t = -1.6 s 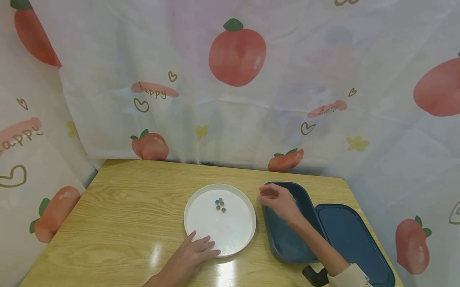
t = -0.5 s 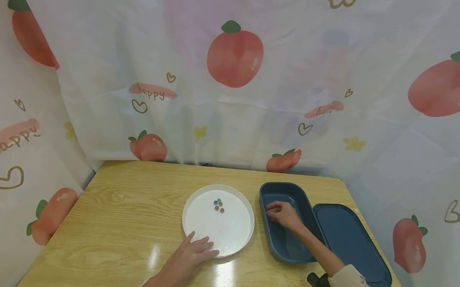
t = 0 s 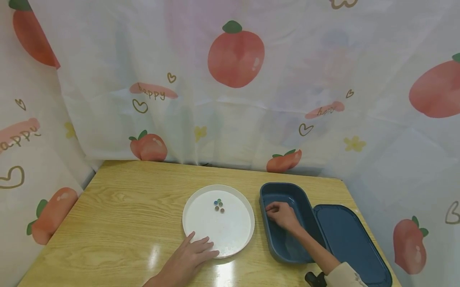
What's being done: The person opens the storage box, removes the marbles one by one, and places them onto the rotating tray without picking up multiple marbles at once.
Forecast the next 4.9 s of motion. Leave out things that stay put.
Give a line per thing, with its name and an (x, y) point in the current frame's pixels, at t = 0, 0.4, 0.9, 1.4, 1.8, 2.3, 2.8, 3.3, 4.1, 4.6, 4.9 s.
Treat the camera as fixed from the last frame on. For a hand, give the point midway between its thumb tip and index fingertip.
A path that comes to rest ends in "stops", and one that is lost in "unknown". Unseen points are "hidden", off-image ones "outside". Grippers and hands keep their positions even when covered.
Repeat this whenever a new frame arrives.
yellow-green glass marble: hidden hidden hidden (270, 202) (261, 197) (247, 195) (234, 197) (227, 197) (225, 203) stops
right hand: (274, 212) (275, 212) (275, 212) (278, 201) (269, 196) (254, 193) (242, 196) (236, 197) (234, 204) stops

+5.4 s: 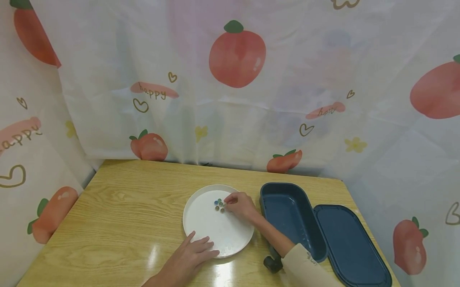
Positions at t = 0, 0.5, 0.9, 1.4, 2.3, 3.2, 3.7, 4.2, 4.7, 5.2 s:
red glass marble: hidden hidden hidden hidden hidden hidden hidden (266, 200) (263, 191) (247, 189)
right hand: (234, 204) (241, 196) (253, 192) (271, 194) (274, 207) (274, 208) (274, 208) (275, 200) (272, 189) (256, 188)

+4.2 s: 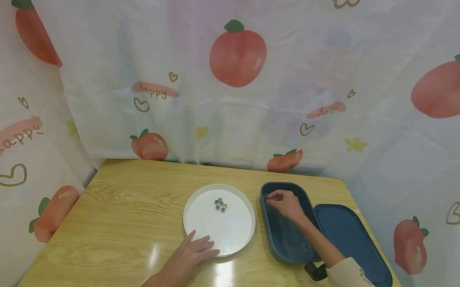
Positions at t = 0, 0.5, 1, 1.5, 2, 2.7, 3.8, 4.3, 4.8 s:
red glass marble: (267, 199) (263, 190) (247, 188) (235, 189) (228, 194) (226, 199) stops
right hand: (275, 200) (272, 189) (256, 187) (243, 189) (237, 194) (234, 198) stops

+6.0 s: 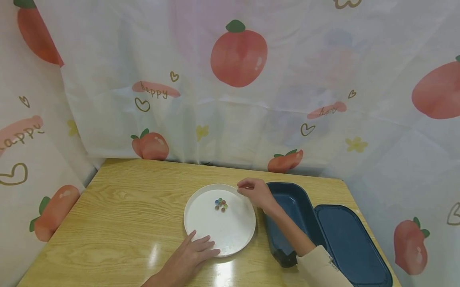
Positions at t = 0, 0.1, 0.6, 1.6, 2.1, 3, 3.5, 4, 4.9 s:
brownish glass marble: hidden hidden hidden hidden hidden (268, 193) (251, 191) (230, 200) (222, 216)
right hand: (247, 188) (250, 187) (271, 187) (274, 198) (274, 198) (276, 191) (260, 191) (239, 199) (230, 217)

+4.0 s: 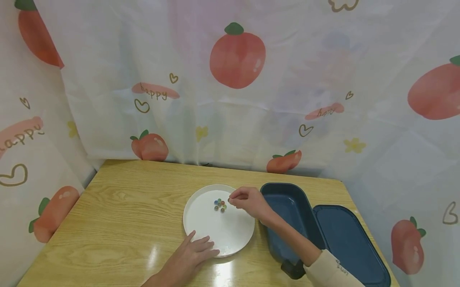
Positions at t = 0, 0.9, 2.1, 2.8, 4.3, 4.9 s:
brownish glass marble: (229, 200) (221, 216) (221, 220) stops
right hand: (238, 200) (229, 218) (230, 220) (237, 209) (274, 197) (273, 200)

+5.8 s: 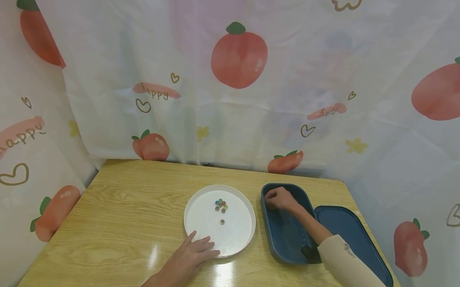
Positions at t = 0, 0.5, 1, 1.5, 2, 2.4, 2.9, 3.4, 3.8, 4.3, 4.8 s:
dark green glass marble: hidden (264, 194) (248, 194) (230, 203) (223, 212) (221, 216) (221, 218) stops
right hand: (274, 201) (273, 193) (257, 194) (239, 204) (232, 213) (230, 216) stops

